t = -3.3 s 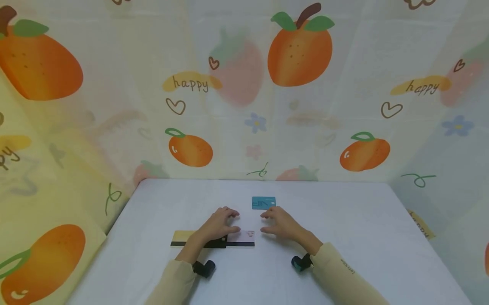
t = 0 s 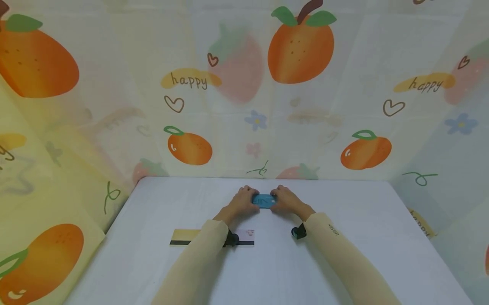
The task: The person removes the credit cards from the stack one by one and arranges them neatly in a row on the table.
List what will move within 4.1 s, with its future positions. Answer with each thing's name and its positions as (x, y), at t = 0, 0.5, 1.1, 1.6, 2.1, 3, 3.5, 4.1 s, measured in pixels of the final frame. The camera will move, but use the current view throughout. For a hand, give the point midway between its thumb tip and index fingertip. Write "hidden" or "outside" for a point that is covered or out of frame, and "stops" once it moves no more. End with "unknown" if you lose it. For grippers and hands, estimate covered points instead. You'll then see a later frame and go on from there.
light blue VIP card: (264, 201) (263, 200) (263, 203) (264, 206) (266, 209) (268, 217) (269, 223) (269, 231)
left hand: (255, 200) (254, 200) (252, 203) (254, 205) (254, 208) (256, 215) (257, 223) (257, 230)
right hand: (266, 201) (266, 200) (265, 203) (266, 207) (268, 209) (271, 216) (271, 223) (271, 231)

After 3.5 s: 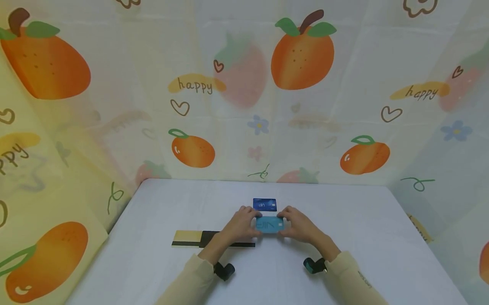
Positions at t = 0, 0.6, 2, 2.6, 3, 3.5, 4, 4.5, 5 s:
light blue VIP card: (270, 225) (270, 232) (269, 240) stops
left hand: (258, 224) (258, 232) (258, 239) (256, 238) (255, 239) (255, 239) (255, 239) (253, 227) (250, 209)
right hand: (272, 225) (272, 233) (272, 240) (271, 240) (271, 241) (271, 241) (270, 240) (274, 226) (274, 209)

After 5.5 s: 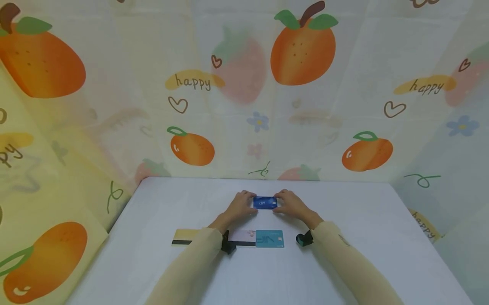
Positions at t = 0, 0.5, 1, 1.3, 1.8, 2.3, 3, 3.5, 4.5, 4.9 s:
dark blue card: (265, 202) (265, 202) (265, 203) (265, 203) (265, 203) (267, 206) (272, 208) (274, 210) (286, 217) (289, 224)
left hand: (253, 203) (254, 202) (255, 203) (255, 203) (255, 203) (257, 206) (261, 209) (263, 210) (272, 218) (276, 224)
right hand: (269, 204) (266, 202) (266, 203) (266, 203) (266, 203) (269, 206) (273, 209) (275, 209) (286, 218) (289, 224)

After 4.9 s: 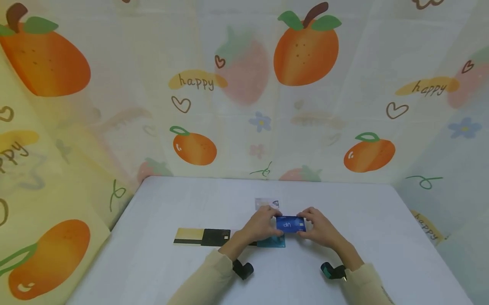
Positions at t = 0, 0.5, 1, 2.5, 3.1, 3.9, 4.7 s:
dark blue card: (290, 225) (293, 229) (296, 235) (298, 239) stops
left hand: (278, 224) (281, 229) (285, 235) (285, 239) (283, 234) (258, 207) (258, 202)
right hand: (291, 224) (294, 229) (298, 235) (299, 241) (298, 234) (280, 210) (269, 204)

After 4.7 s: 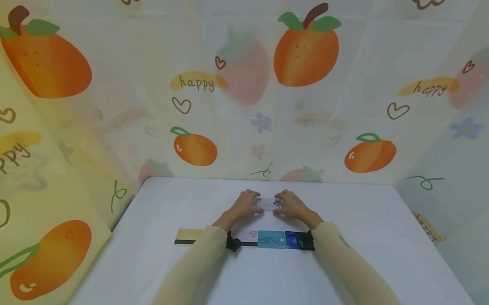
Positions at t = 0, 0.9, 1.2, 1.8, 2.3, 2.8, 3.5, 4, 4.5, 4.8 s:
white patterned card: (267, 204) (267, 205) (267, 205) (267, 206) (268, 207) (272, 207) (281, 213) (291, 218) (304, 225) (307, 227)
left hand: (258, 203) (258, 205) (258, 205) (258, 205) (259, 206) (262, 208) (271, 212) (280, 217) (292, 224) (295, 226)
right hand: (270, 205) (268, 205) (268, 205) (268, 206) (269, 207) (272, 208) (283, 215) (292, 220) (304, 226) (308, 229)

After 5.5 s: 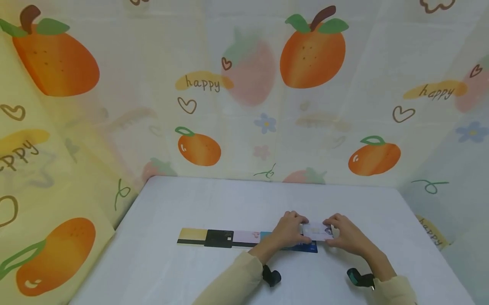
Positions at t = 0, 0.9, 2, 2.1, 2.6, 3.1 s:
white patterned card: (317, 231) (330, 239) (330, 244) stops
left hand: (306, 231) (316, 238) stops
right hand: (318, 233) (329, 241) (331, 246) stops

